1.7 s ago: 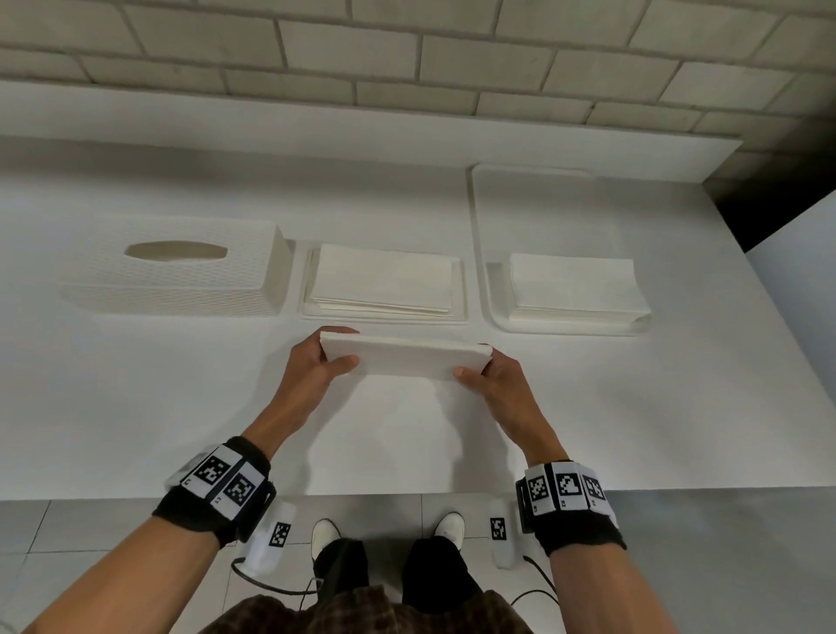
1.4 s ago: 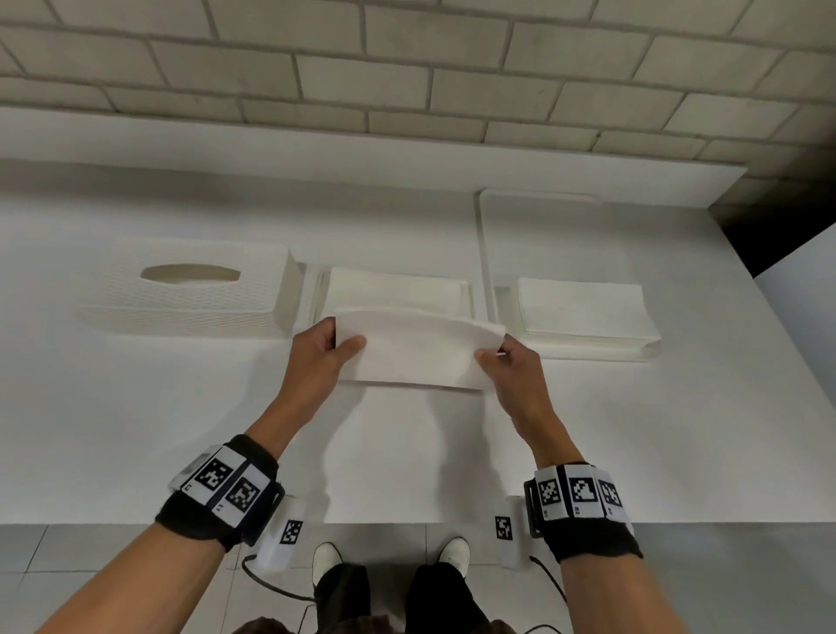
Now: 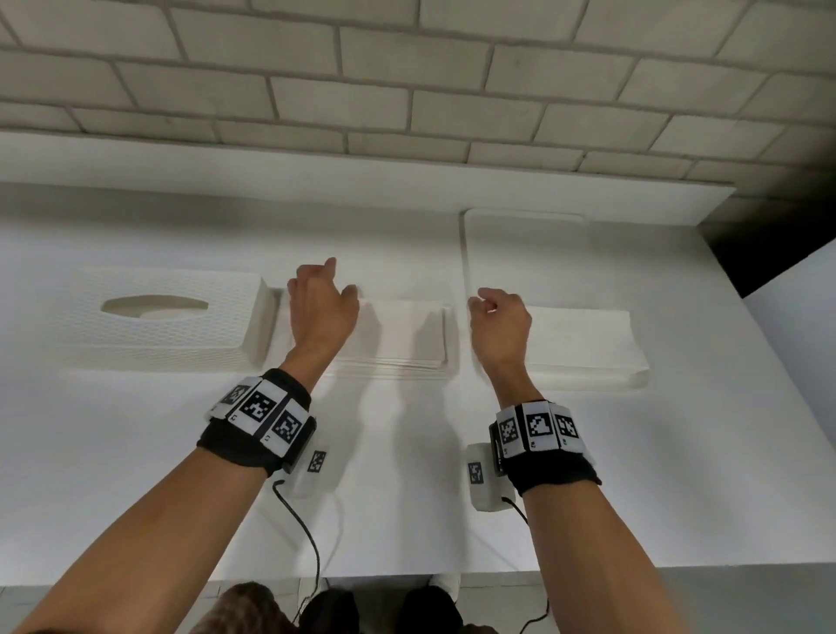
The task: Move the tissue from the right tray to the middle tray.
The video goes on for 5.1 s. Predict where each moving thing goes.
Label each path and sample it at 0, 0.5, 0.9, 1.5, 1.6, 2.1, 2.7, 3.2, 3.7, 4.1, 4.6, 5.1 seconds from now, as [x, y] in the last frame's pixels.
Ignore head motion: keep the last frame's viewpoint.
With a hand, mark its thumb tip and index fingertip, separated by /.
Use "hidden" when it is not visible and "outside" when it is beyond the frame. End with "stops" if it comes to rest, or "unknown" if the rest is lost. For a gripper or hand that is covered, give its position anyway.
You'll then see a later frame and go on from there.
stack of white tissues: [575, 339] [575, 339] [573, 337] [580, 333] [587, 332] [589, 332] [650, 269] [418, 391] [392, 403] stops
left hand: [350, 285]/[332, 264] [520, 323]/[511, 310] [520, 335]/[520, 327] [544, 319]/[525, 315] [558, 314]/[545, 312] [581, 318]/[554, 314] [607, 240]/[607, 238] [360, 369]/[369, 366] [326, 418]/[331, 377] [329, 417]/[329, 386] [321, 416]/[333, 384] [315, 407]/[323, 385]
right hand: [479, 299]/[481, 294] [632, 326]/[645, 320] [614, 336]/[628, 326] [615, 336]/[628, 326] [614, 337]/[627, 327] [614, 337]/[623, 331] [708, 313]/[655, 304] [472, 393]/[457, 381] [459, 433]/[445, 390] [461, 431]/[448, 395] [458, 423]/[450, 406] [464, 421]/[457, 400]

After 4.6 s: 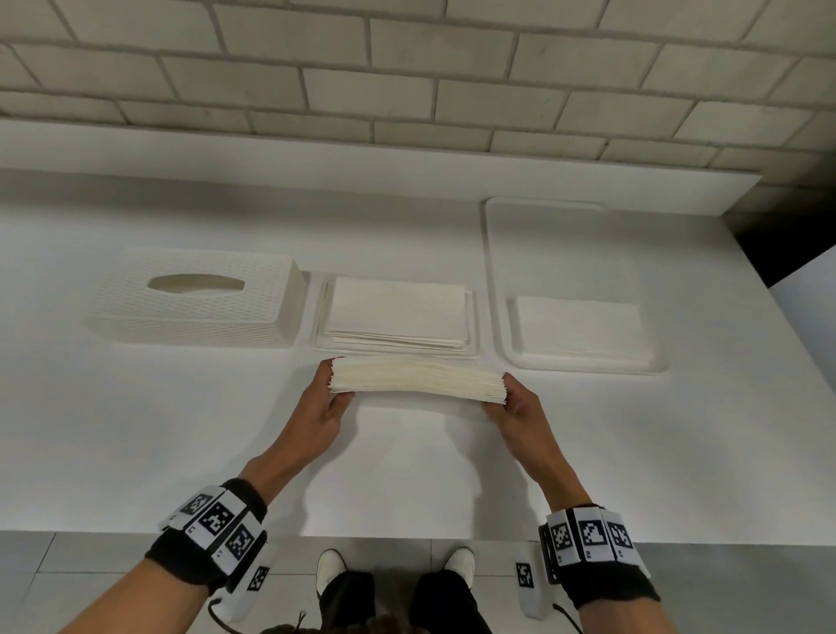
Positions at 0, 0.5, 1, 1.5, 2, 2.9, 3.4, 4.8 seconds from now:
stack of white tissues: [418, 380] [417, 379] [401, 285] [400, 302] stops
stack of white tissues: [581, 329] [581, 329] [581, 329] [581, 329] [581, 329] [582, 328] [615, 289] [386, 375]
left hand: [350, 388]/[363, 356] [345, 380]/[352, 358] [342, 277]/[334, 270] [340, 297]/[343, 305] [332, 286]/[324, 292] [541, 324]/[527, 321] [613, 267]/[602, 262] [326, 380]/[333, 357]
right hand: [481, 398]/[473, 383] [487, 396]/[480, 376] [470, 298]/[465, 300] [470, 308]/[457, 308] [491, 301]/[479, 312] [630, 339]/[639, 329] [678, 295]/[634, 325] [456, 399]/[432, 369]

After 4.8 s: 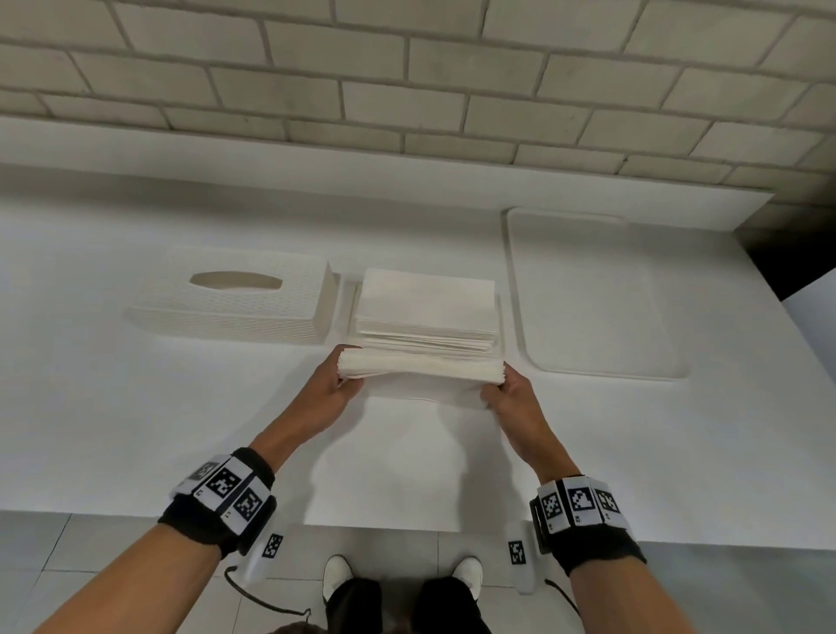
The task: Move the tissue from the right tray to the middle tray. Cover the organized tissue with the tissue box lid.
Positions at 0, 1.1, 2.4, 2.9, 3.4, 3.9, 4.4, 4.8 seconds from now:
stack of white tissues: [422, 371] [423, 367] [430, 292] [395, 285] [395, 285] [395, 285] hidden hidden
white slotted tissue box lid: [236, 292] [236, 292] [236, 292] [236, 292] [240, 287] [391, 208] [431, 293] [431, 303]
left hand: [362, 375]/[370, 353] [351, 355]/[359, 351] [369, 298]/[368, 300] [259, 235]/[260, 228] [162, 287]/[157, 302] [292, 209]/[291, 210] [363, 283]/[348, 286] [367, 299]/[353, 299]
right hand: [486, 397]/[464, 367] [491, 381]/[486, 366] [498, 305]/[497, 311] [432, 226]/[419, 240] [301, 281]/[327, 279] [482, 212]/[487, 206] [505, 304]/[502, 293] [506, 312]/[507, 309]

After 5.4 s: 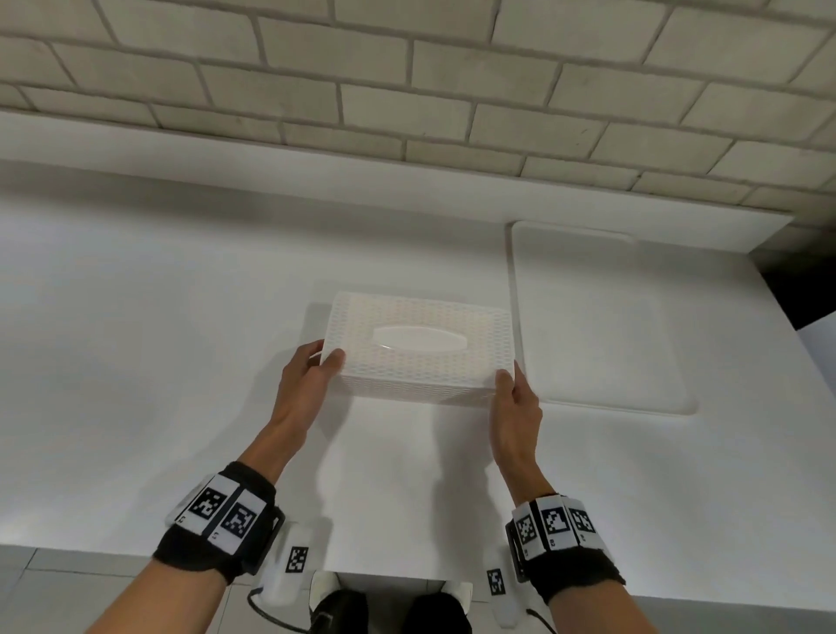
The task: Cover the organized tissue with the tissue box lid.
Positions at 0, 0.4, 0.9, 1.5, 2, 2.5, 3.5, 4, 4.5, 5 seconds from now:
left hand: [337, 352]/[332, 342] [341, 354]/[334, 340] [344, 345]/[342, 332] [345, 339]/[340, 330] [346, 336]/[348, 342] [336, 305]/[338, 310] [339, 343]/[349, 329] [358, 326]/[358, 300] [416, 344]/[414, 327] [403, 346]/[411, 355]
right hand: [509, 375]/[498, 355] [506, 377]/[501, 359] [506, 373]/[504, 350] [506, 359]/[508, 348] [510, 335]/[504, 336] [505, 314]/[497, 324] [504, 370]/[484, 386] [489, 342]/[488, 334] [437, 341]/[424, 336] [430, 342]/[419, 336]

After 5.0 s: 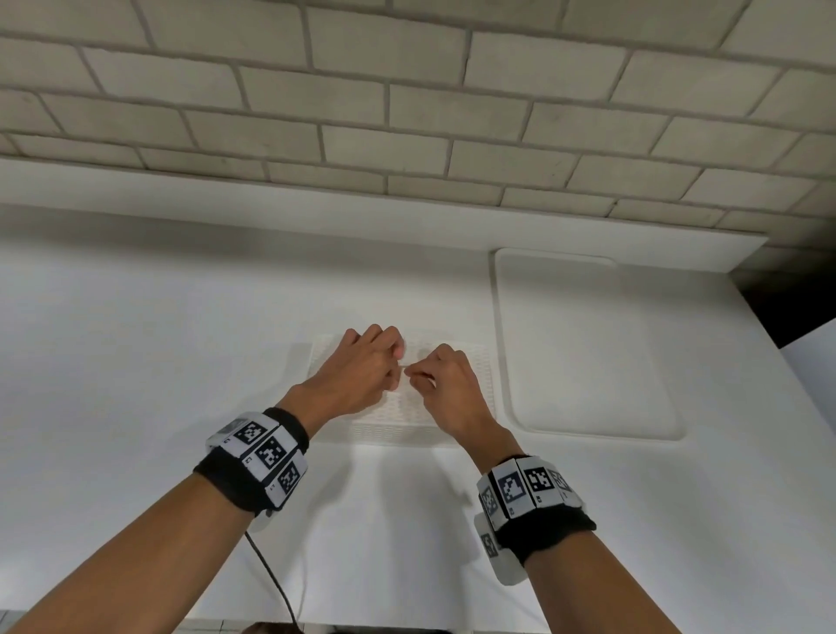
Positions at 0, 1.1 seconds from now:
left hand: [386, 380]/[394, 389] [397, 369]/[402, 367]

